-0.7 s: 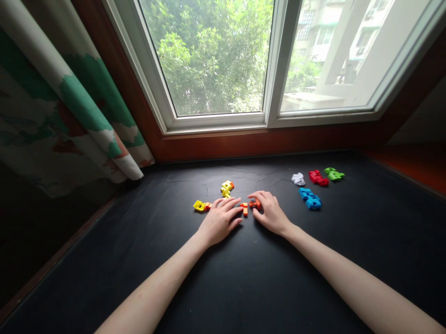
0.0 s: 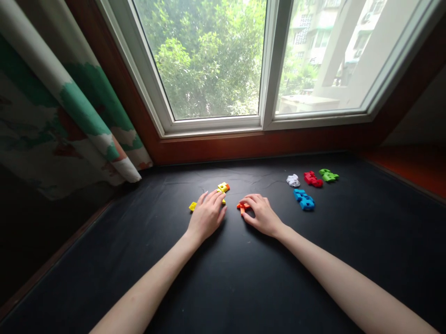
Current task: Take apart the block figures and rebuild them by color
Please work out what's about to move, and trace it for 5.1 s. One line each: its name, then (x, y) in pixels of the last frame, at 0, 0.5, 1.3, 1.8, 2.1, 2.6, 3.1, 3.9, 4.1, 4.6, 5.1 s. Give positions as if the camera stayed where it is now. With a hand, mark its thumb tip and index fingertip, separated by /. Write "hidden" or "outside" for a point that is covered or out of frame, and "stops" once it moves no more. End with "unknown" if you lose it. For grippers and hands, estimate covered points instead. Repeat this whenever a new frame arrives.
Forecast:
orange building block: (228, 187) (228, 187) (232, 212) (238, 216) (237, 212) (238, 211) (238, 209) (252, 199) stops
orange building block: (204, 207) (204, 207) (204, 207) (204, 207) (204, 207) (204, 207) (204, 207) (204, 207) (207, 208) (232, 207) (234, 210)
left hand: (225, 206)/(227, 195) (229, 186)/(224, 185) (232, 218)/(233, 207) (239, 220)/(238, 210) (239, 217)/(236, 214) (233, 212)/(231, 213) (235, 213)/(233, 212) (208, 205)/(207, 203) (207, 209)/(205, 208) (229, 210)/(228, 210) (234, 214)/(235, 214)
right hand: (244, 212)/(240, 206) (246, 210)/(242, 203) (251, 204)/(247, 199) (239, 213)/(242, 215) (238, 214)/(239, 215) (239, 214)/(238, 211) (242, 209)/(240, 209) (261, 197)/(256, 195) (261, 197)/(256, 196) (256, 198)/(252, 197) (240, 212)/(240, 211)

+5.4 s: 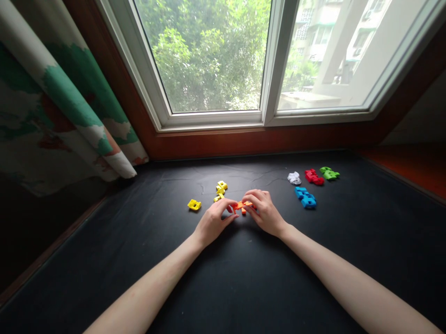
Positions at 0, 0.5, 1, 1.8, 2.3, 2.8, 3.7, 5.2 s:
orange T-shaped block: (243, 211) (243, 211) (243, 208) (244, 208) (246, 207) (248, 203) (245, 207) (243, 210)
left hand: (237, 214)/(237, 207) (231, 211)/(232, 205) (230, 208)/(231, 204) (235, 207)/(238, 200) (235, 207)/(237, 201) (232, 204)/(235, 200) (239, 209)/(240, 201) (242, 215)/(238, 207)
right hand: (245, 205)/(241, 205) (251, 200)/(247, 198) (244, 215)/(242, 204) (246, 211)/(245, 203) (247, 210)/(246, 203) (250, 207)/(248, 203) (249, 201)/(250, 200) (246, 211)/(247, 209)

